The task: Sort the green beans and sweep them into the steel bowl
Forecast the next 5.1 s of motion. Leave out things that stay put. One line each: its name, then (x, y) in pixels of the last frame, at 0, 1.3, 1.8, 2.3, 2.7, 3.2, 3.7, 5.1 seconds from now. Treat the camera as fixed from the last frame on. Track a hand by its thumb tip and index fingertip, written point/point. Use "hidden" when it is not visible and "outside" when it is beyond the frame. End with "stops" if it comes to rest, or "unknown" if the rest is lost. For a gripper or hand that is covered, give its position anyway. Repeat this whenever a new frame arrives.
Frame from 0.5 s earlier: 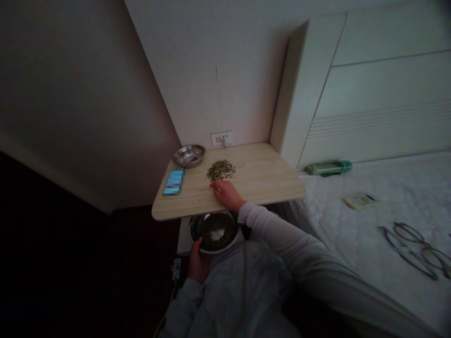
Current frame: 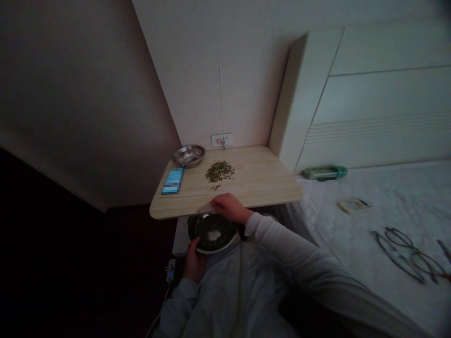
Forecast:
steel bowl with green beans: (212, 231) (212, 232) (213, 231) (216, 234) (216, 233) (228, 233) stops
clear plastic scraper: (206, 207) (212, 187) (216, 187) (230, 184) (222, 189) (232, 174) (236, 175) (230, 182)
left hand: (200, 239)/(202, 233) (200, 239)/(203, 234) (200, 239)/(204, 234) (203, 243)/(202, 238) (204, 240)/(205, 237) (216, 240)/(219, 240) (213, 239)/(216, 240) (213, 240)/(215, 239)
right hand: (217, 208)/(213, 208) (216, 196)/(214, 194) (222, 195)/(220, 194) (238, 187)/(235, 187) (231, 189)/(228, 190) (238, 177)/(235, 177) (243, 178)/(239, 172) (240, 184)/(234, 181)

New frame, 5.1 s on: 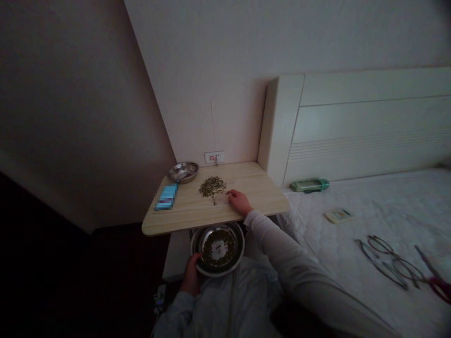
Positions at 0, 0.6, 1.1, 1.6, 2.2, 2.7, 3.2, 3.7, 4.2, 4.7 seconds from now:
clear plastic scraper: (222, 196) (220, 199) (219, 201) (216, 199) (215, 201) (209, 206) (203, 213) (219, 204) (222, 203) (219, 208)
left hand: (205, 256)/(207, 255) (205, 255)/(206, 254) (205, 255)/(207, 253) (203, 254)/(205, 252) (201, 255)/(201, 252) (199, 254)/(199, 252) (199, 253)/(200, 250) stops
right hand: (231, 198)/(226, 195) (230, 200)/(225, 198) (228, 203)/(223, 200) (225, 200)/(220, 196) (223, 201)/(219, 197) (215, 208)/(213, 203) (207, 219)/(209, 214) (224, 205)/(223, 203) (229, 203)/(228, 202) (227, 207)/(224, 207)

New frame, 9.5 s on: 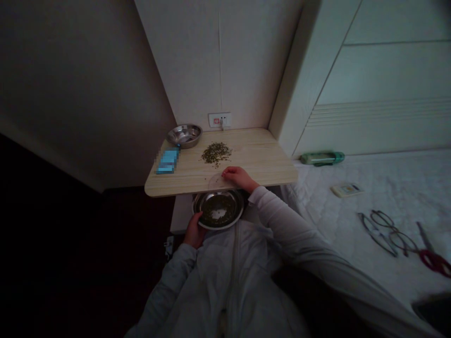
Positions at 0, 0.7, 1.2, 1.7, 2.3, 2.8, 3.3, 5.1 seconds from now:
clear plastic scraper: (217, 179) (217, 176) (219, 181) (208, 171) (208, 171) (208, 181) (223, 159) (212, 167)
right hand: (224, 175)/(223, 178) (225, 174)/(224, 175) (226, 175)/(224, 177) (216, 167)/(214, 167) (217, 169)/(214, 168) (216, 177)/(212, 177) (229, 160)/(226, 157) (223, 173)/(215, 168)

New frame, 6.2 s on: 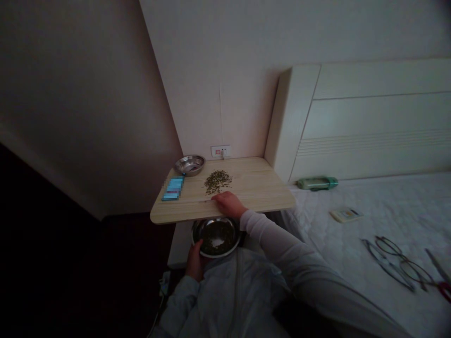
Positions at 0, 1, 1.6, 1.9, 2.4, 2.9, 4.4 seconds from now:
clear plastic scraper: (206, 200) (211, 199) (209, 203) (210, 207) (210, 208) (220, 192) (244, 179)
right hand: (219, 204)/(212, 200) (220, 198)/(215, 193) (218, 201)/(213, 197) (219, 203)/(214, 202) (220, 203)/(214, 202) (228, 193)/(225, 190) (252, 181)/(250, 178)

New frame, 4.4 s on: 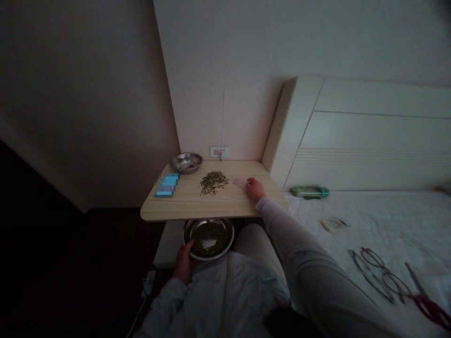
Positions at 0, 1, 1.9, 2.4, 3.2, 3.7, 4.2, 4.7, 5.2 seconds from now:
clear plastic scraper: (240, 182) (210, 189) (207, 194) (210, 197) (217, 200) (228, 187) (223, 199) (220, 202) (218, 203)
right hand: (248, 184)/(247, 181) (216, 191)/(214, 189) (217, 196)/(215, 196) (221, 199)/(217, 198) (224, 201)/(221, 200) (233, 190)/(232, 188) (231, 199)/(227, 197) (229, 200)/(226, 199) (226, 203)/(223, 202)

